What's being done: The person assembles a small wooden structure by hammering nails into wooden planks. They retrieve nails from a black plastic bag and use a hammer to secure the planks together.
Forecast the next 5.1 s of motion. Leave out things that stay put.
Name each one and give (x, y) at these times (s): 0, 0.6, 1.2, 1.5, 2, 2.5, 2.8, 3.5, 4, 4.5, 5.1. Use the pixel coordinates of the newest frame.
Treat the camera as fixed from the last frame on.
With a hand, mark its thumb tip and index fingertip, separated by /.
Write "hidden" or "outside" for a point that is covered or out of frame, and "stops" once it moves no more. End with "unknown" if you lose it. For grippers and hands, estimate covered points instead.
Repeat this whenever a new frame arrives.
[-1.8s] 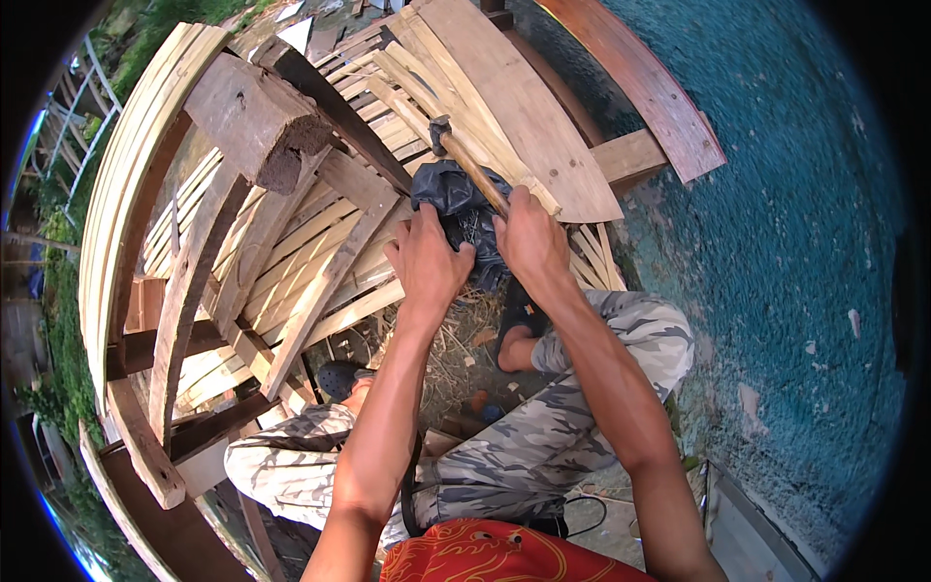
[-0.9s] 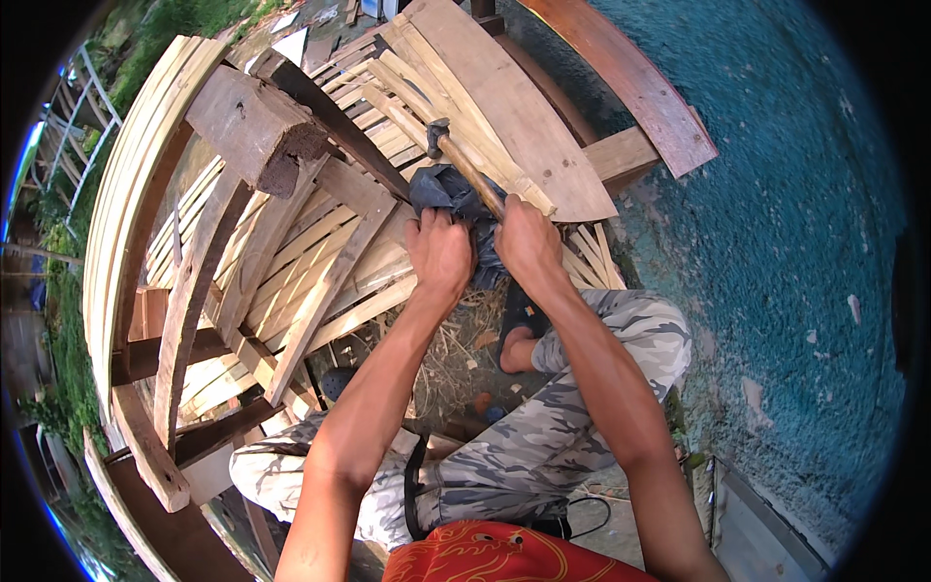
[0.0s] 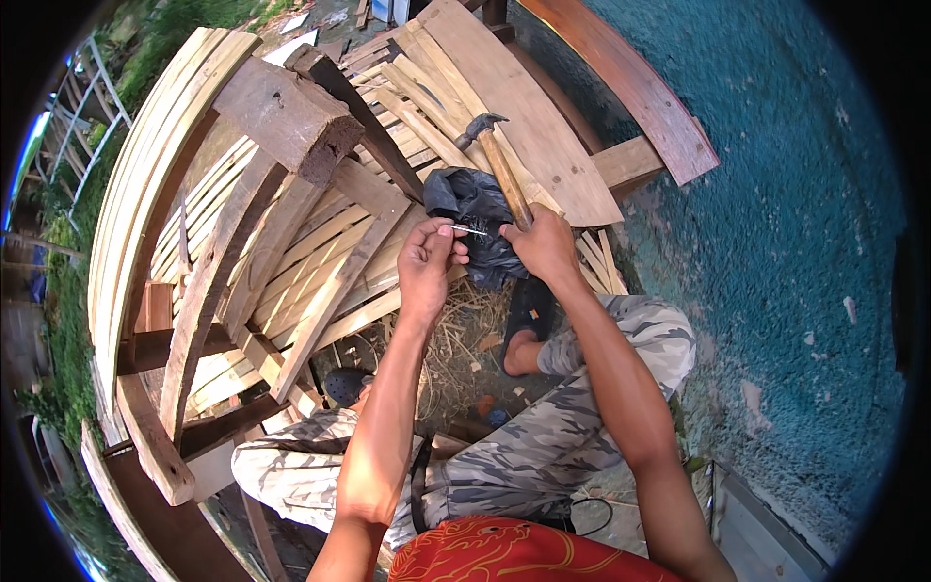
claw hammer with wooden handle: (500, 166) (504, 154) (490, 146) (489, 138) (533, 122) (505, 154) (504, 169) (526, 147) (472, 167) (481, 163) (482, 165)
black plastic bag of nails: (474, 221) (471, 204) (477, 202) (477, 201) (478, 204) (469, 211) (465, 217) (469, 236) stops
small wooden bench with slatted top: (230, 233) (230, 233) (230, 233) (230, 233) (230, 233) (218, 240) (188, 251) stops
left hand: (445, 226)/(453, 221) (453, 176)/(449, 169) (469, 227)/(460, 207) (466, 221)/(455, 197) (406, 235)/(379, 211) (390, 241)/(363, 228) (356, 256)/(332, 241) (493, 296)/(482, 275) (488, 290)/(473, 284) (454, 261)/(436, 252) (458, 248)/(454, 245)
right hand: (505, 228)/(526, 222) (496, 214)/(503, 206) (504, 207)/(523, 194) (513, 198)/(526, 189) (525, 185)/(551, 175) (511, 220)/(525, 212) (507, 234)/(517, 228) (523, 209)/(542, 202) (476, 230)/(491, 235) (479, 223)/(489, 226) (479, 225)/(493, 226)

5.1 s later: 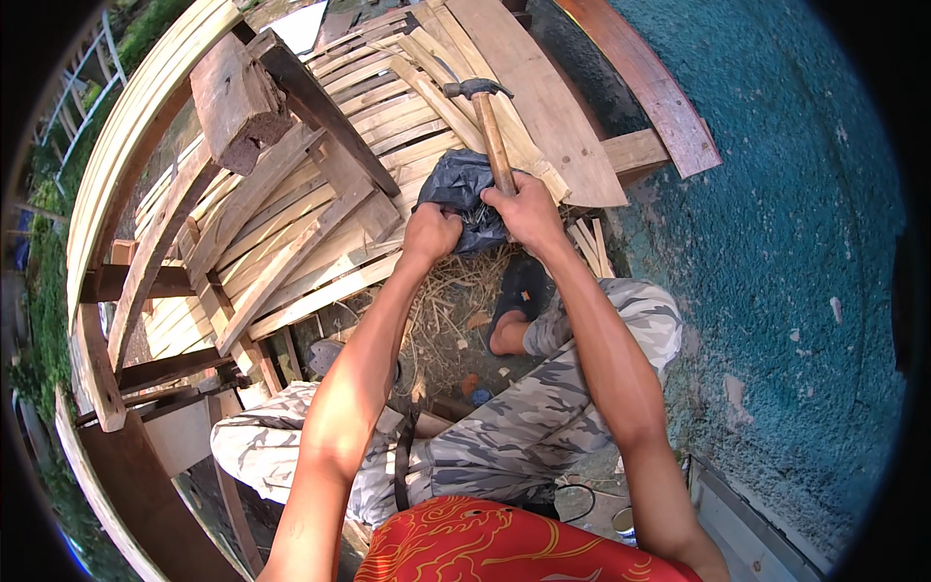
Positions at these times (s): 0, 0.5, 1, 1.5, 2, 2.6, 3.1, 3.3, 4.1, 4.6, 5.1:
claw hammer with wooden handle: (492, 135) (494, 135) (504, 127) (496, 136) (480, 157) (478, 160) (482, 152) (492, 160) stops
left hand: (454, 218)/(449, 216) (467, 212)/(448, 221) (443, 210)/(445, 211) (440, 227)/(449, 216) (433, 201)/(439, 209) (448, 225)/(440, 220) (439, 163)/(444, 174) (443, 193)/(439, 192) (456, 221)/(443, 216) (442, 213)/(432, 215) (432, 210)/(434, 213)
right hand: (483, 194)/(495, 198) (486, 192)/(497, 197) (491, 183)/(501, 191) (489, 191)/(500, 198) (487, 214)/(502, 214) (490, 221)/(505, 216) (483, 217)/(492, 209) (490, 222)/(497, 215) (494, 212)/(506, 205) stops

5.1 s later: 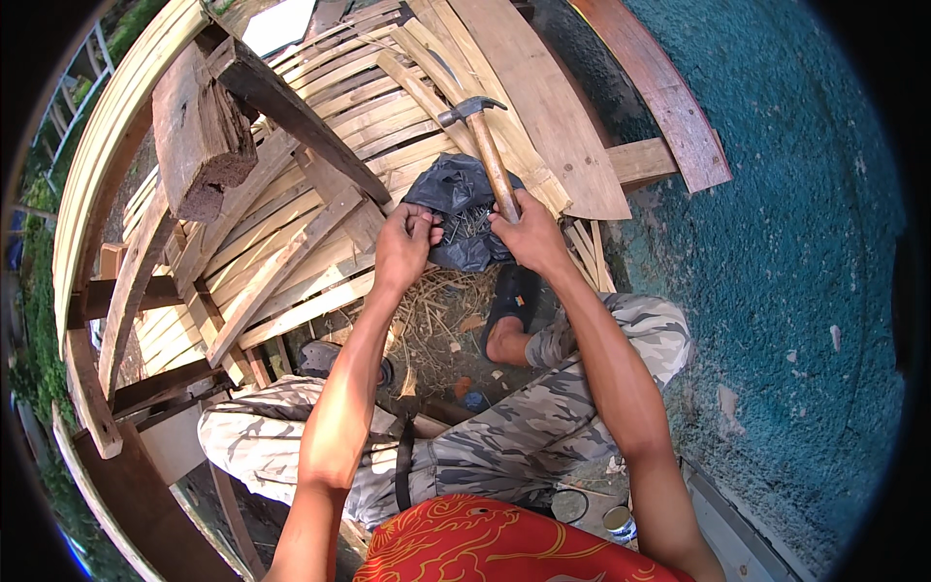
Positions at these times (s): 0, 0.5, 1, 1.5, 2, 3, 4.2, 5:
claw hammer with wooden handle: (490, 156) (488, 154) (499, 115) (493, 116) (483, 109) (494, 105) (475, 152) (482, 135)
black plastic bag of nails: (461, 211) (461, 209) (470, 182) (460, 185) (458, 180) (460, 183) (462, 193) (459, 196)
left hand: (428, 214)/(431, 216) (448, 220)/(437, 219) (443, 177)/(437, 168) (444, 199)/(433, 180) (455, 180)/(434, 185) (440, 184)/(432, 189) (455, 209)/(442, 181) (439, 212)/(435, 192)
right hand: (492, 218)/(504, 212) (493, 218)/(504, 208) (503, 186)/(513, 172) (497, 185)/(505, 173) (491, 176)/(499, 164) (498, 172)/(505, 163) (499, 215)/(513, 203) (495, 201)/(510, 186)

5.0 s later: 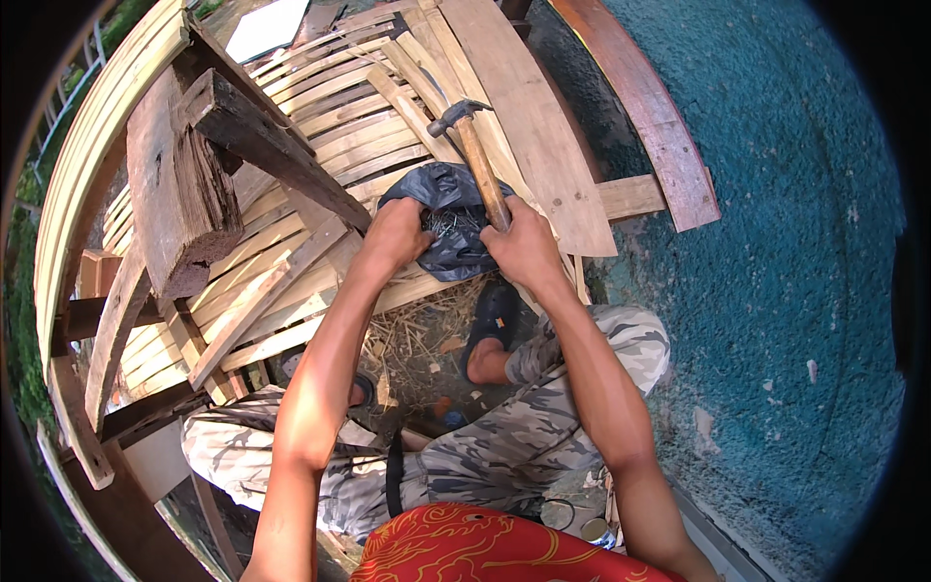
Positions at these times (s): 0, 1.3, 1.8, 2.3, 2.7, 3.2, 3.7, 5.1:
claw hammer with wooden handle: (479, 162) (474, 155) (475, 157) (494, 123) (512, 74) (35, 274) (49, 241) (38, 276)
black plastic bag of nails: (449, 220) (450, 220) (453, 219) (445, 220) (423, 264) stops
small wooden bench with slatted top: (140, 242) (140, 242) (140, 242) (140, 242) (140, 242) (140, 242) (140, 242) (99, 261)
left hand: (429, 236)/(425, 215) (441, 220)/(425, 209) (451, 209)/(438, 199) (317, 289)/(334, 284) (171, 512)/(172, 506) (44, 378)/(45, 365) (49, 342)/(53, 331) (87, 436)/(88, 422)
right hand: (488, 230)/(503, 214) (486, 224)/(499, 208) (486, 225)/(500, 215) (479, 198)/(489, 196) (431, 204)/(455, 186) (86, 325)/(86, 295) (94, 278)/(95, 254) (91, 333)/(84, 308)

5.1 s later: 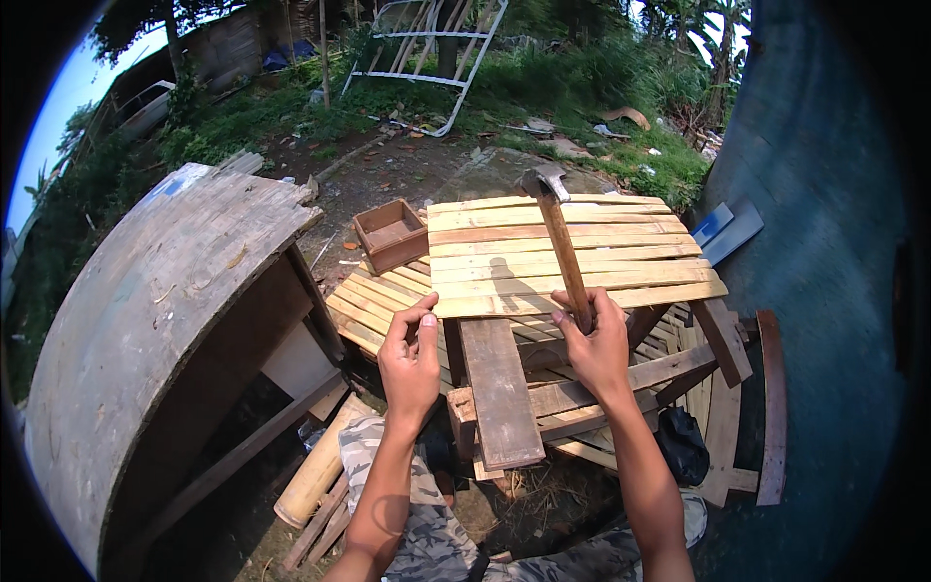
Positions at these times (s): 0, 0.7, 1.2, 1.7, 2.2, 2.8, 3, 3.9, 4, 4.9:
claw hammer with wooden handle: (563, 247) (546, 256) (546, 260) (542, 260) (530, 262) (527, 265) (528, 267) (532, 264) (531, 263) (565, 288)
small metal nail: hidden hidden hidden hidden (436, 330) hidden hidden (473, 286) (474, 286) (481, 285)
left hand: (426, 316)/(431, 313) (431, 330)/(430, 327) (428, 332)/(428, 326) (451, 301)/(450, 302) (421, 327)/(427, 330) (358, 314)/(361, 321) (371, 302)/(363, 305) (470, 292)/(468, 289) stops
right hand: (555, 316)/(568, 304) (559, 326)/(569, 308) (560, 325)/(564, 305) (556, 323)/(561, 304) (559, 327)/(562, 308) (555, 324)/(562, 306) (550, 321)/(564, 308) (550, 320)/(564, 307) (551, 321)/(564, 306) (592, 367)/(599, 346)

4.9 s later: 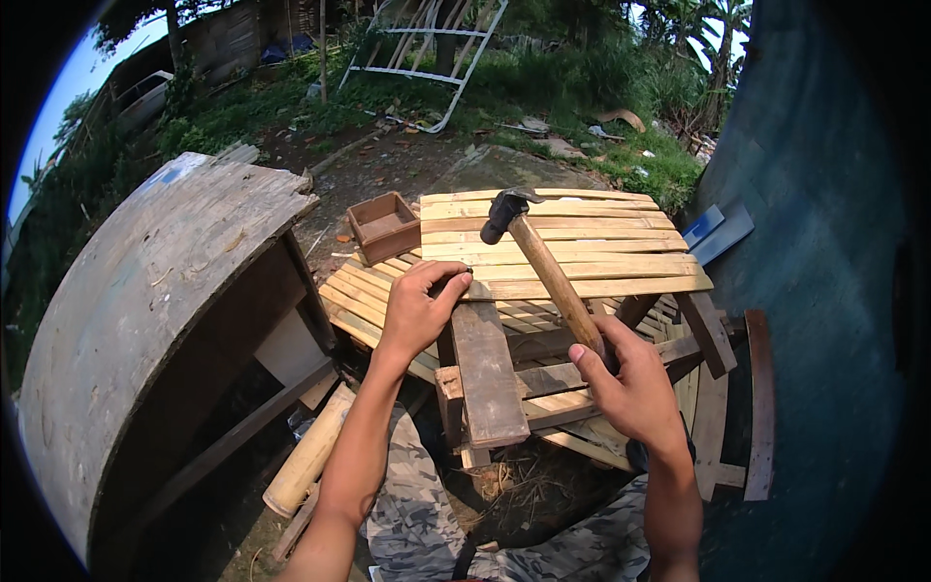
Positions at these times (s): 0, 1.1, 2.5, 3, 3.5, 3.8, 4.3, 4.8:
claw hammer with wooden handle: (550, 274) (543, 274) (533, 284) (533, 287) (525, 299) (532, 289) (538, 272) (526, 287)

